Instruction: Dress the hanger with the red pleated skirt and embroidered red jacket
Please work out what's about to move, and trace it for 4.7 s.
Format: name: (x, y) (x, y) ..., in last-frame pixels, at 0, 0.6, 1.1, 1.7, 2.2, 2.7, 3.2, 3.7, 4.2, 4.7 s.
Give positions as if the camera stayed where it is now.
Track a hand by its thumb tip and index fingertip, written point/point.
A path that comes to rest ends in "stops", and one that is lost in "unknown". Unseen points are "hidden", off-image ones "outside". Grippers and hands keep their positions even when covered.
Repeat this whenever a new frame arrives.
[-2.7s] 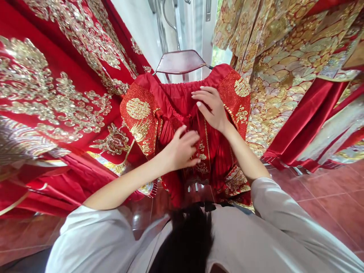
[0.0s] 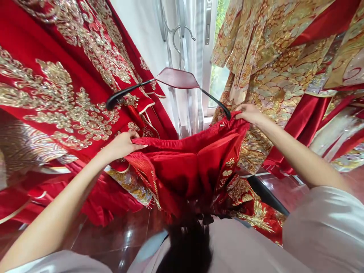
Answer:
red pleated skirt with gold embroidery: (191, 167) (191, 172) (193, 159) (192, 154) (197, 150) (193, 146) (188, 142) (190, 142) (189, 139) (191, 139)
maroon and black clothes hanger: (177, 78) (185, 77) (191, 77) (186, 80) (182, 79) (180, 79) (186, 79) stops
left hand: (148, 149)/(143, 145) (153, 148)/(150, 144) (140, 123)/(140, 124) (190, 128)/(188, 129) (224, 85)/(217, 95) (219, 86)/(218, 80) (154, 101)/(152, 103) (160, 84)/(153, 97) (147, 88)/(153, 108) (145, 99)/(142, 113)

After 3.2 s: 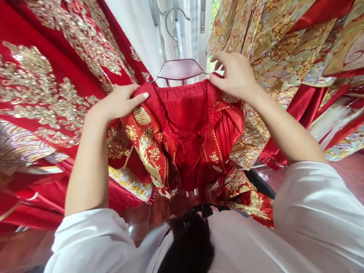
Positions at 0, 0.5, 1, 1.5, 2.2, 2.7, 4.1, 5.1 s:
red pleated skirt with gold embroidery: (185, 136) (186, 137) (186, 134) (187, 133) (184, 133) (189, 133) (190, 136) (193, 133)
maroon and black clothes hanger: (180, 70) (181, 70) (181, 69) (181, 69) (181, 69) (182, 70) (173, 71) (181, 70)
left hand: (147, 93)/(145, 97) (153, 75)/(146, 90) (139, 79)/(147, 102) (137, 92)/(135, 107) (148, 80)/(144, 95) (145, 80)/(149, 96) (206, 68)/(202, 72) (148, 90)/(144, 95)
right hand: (208, 76)/(209, 70) (199, 78)/(206, 86) (217, 77)/(230, 86) (256, 117)/(249, 116) (211, 74)/(219, 87) (210, 82)/(207, 82) (231, 81)/(225, 63) unknown

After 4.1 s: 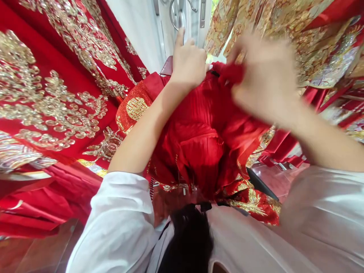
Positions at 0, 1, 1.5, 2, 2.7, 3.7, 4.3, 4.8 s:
red pleated skirt with gold embroidery: (193, 136) (196, 133) (190, 133) (191, 133) (188, 135) (183, 132) (187, 127) (189, 127)
maroon and black clothes hanger: (173, 66) (183, 66) stops
left hand: (211, 65)/(205, 68) (147, 87)/(143, 92) (138, 72)/(129, 90) (143, 81)/(134, 98) (150, 82)/(147, 91) (191, 152)/(185, 150) (188, 177)/(190, 175) (190, 178)/(192, 178)

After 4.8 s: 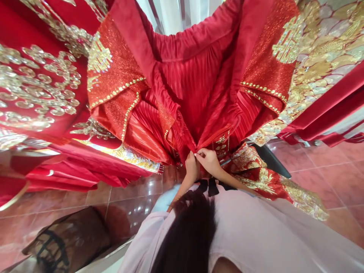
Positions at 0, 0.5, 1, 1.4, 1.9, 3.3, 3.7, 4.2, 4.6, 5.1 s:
red pleated skirt with gold embroidery: (195, 99) (194, 100) (193, 98) (193, 97) (194, 100) (193, 100) (193, 104) stops
left hand: (195, 155)/(198, 155) (197, 152)/(199, 152) (192, 129)/(193, 129) (195, 131)/(195, 132) (195, 135)/(196, 134) (203, 141)/(205, 147) (186, 133)/(189, 126) (189, 126)/(176, 115) (141, 137)/(130, 135) (202, 127)/(200, 137)
right hand: (196, 155)/(197, 158) (195, 133)/(194, 139) (190, 118)/(189, 124) (186, 109)/(187, 122) (194, 113)/(191, 114) (194, 135)/(193, 140) (195, 135)/(195, 139) (196, 136)/(196, 140) (196, 139)/(197, 144) (200, 134)/(198, 135)

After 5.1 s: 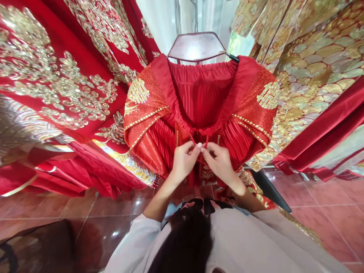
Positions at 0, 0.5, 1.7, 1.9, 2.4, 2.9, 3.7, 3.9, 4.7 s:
left hand: (202, 143)/(200, 152) (171, 104)/(162, 112) (200, 115)/(196, 122) (201, 114)/(197, 121) (176, 84)/(161, 90) (187, 84)/(184, 89) (196, 102)/(195, 107) (198, 101)/(197, 106) (196, 98)/(194, 99)
right hand: (200, 149)/(198, 150) (235, 117)/(228, 117) (215, 109)/(210, 110) (212, 109)/(209, 107) (233, 83)/(236, 82) (204, 92)/(212, 86) (199, 97)/(193, 80) (202, 100)/(194, 81) (208, 91)/(208, 93)

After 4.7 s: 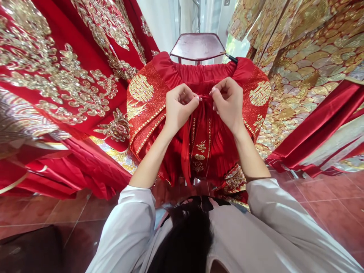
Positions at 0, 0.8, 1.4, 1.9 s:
left hand: (197, 97)/(195, 98) (193, 98)/(181, 101) (188, 97)/(184, 96) (177, 81)/(177, 71)
right hand: (209, 90)/(207, 92) (227, 81)/(221, 84) (209, 93)/(207, 101) (236, 84)/(232, 73)

